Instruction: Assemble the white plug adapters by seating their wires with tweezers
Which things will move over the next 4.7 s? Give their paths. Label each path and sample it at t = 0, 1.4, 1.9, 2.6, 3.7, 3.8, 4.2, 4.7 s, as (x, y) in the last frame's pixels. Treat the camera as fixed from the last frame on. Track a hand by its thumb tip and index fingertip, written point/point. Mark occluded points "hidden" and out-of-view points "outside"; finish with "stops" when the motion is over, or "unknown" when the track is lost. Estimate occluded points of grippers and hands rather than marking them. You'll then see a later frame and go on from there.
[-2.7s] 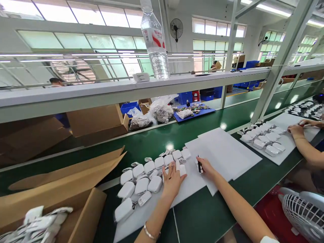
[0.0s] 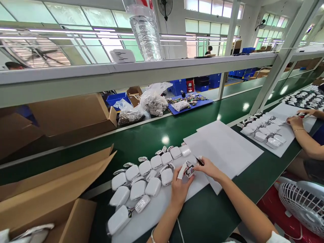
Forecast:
black tweezers: (199, 161) (196, 162) (194, 161) (195, 161) (202, 155) (200, 157) (200, 160) (199, 162)
white plug adapter with wires: (185, 171) (186, 174) (187, 173) (191, 173) stops
left hand: (192, 176)/(186, 166) (192, 175)/(190, 170) (192, 175)/(191, 171) stops
right hand: (193, 166)/(195, 164) (191, 168)/(190, 167) (192, 161)/(191, 166) (191, 168)/(191, 167) (199, 154)/(198, 158) (197, 156)/(198, 156) (198, 156)/(201, 157) (198, 157)/(201, 161)

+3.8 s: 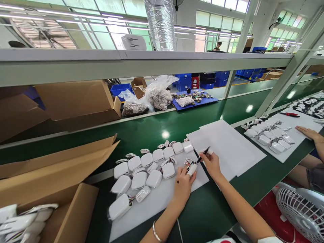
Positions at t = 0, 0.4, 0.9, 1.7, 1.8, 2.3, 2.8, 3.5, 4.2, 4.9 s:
black tweezers: (203, 155) (202, 158) (201, 160) (199, 158) (200, 159) (201, 160) (200, 161) (199, 159) (199, 158) (196, 159)
right hand: (200, 153)/(200, 154) (201, 154)/(204, 154) (200, 155)/(203, 158) (197, 159)/(197, 159) (198, 159)/(197, 159) (199, 159)/(197, 160) (198, 160)/(196, 161) (196, 159)/(195, 160) (197, 156)/(196, 158) (195, 158)/(194, 159)

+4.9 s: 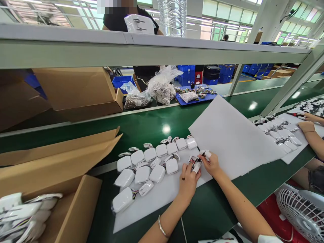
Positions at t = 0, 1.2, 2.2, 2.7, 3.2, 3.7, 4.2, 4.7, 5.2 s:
right hand: (200, 156)/(199, 157) (200, 156)/(199, 158) (201, 154)/(200, 158) (200, 154)/(200, 159) (205, 151)/(203, 154) (199, 153)/(201, 160) stops

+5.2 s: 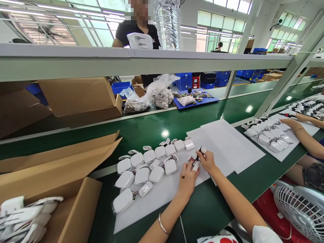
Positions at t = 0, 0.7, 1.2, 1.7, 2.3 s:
left hand: (196, 168)/(197, 166) (195, 168)/(194, 157) (196, 169)/(191, 156) (195, 168)/(193, 157) (195, 168)/(196, 160)

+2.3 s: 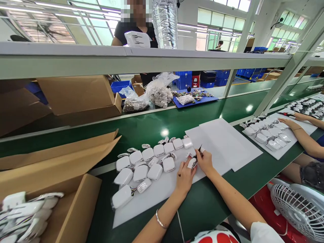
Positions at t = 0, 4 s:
black tweezers: (198, 151) (244, 153)
white plug adapter with wires: (192, 163) (40, 216)
left hand: (193, 166)/(194, 158) (34, 235)/(45, 228)
right hand: (196, 150)/(197, 157) (213, 146)/(216, 136)

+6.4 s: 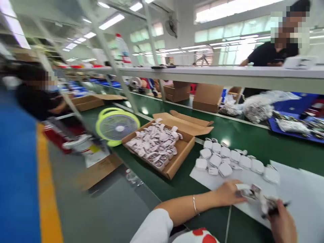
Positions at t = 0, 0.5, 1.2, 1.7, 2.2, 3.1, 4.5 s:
black tweezers: (276, 210) (281, 212) (263, 186) (265, 186) (261, 191) (267, 190) (264, 192)
white plug adapter with wires: (246, 191) (260, 185) (258, 180) (262, 184) (256, 181) (261, 185) (254, 185)
left hand: (247, 202)/(250, 187) (244, 196)/(249, 187) (243, 196)/(246, 183) (244, 196)/(250, 188) (242, 196)/(242, 180) (244, 196)/(246, 194) (243, 196)/(247, 196)
right hand: (264, 198)/(265, 196) (292, 198)/(275, 206) (261, 173)/(264, 190) (264, 176)/(266, 191) (245, 191)/(249, 186) (268, 180)/(267, 189) (264, 189)/(257, 191)

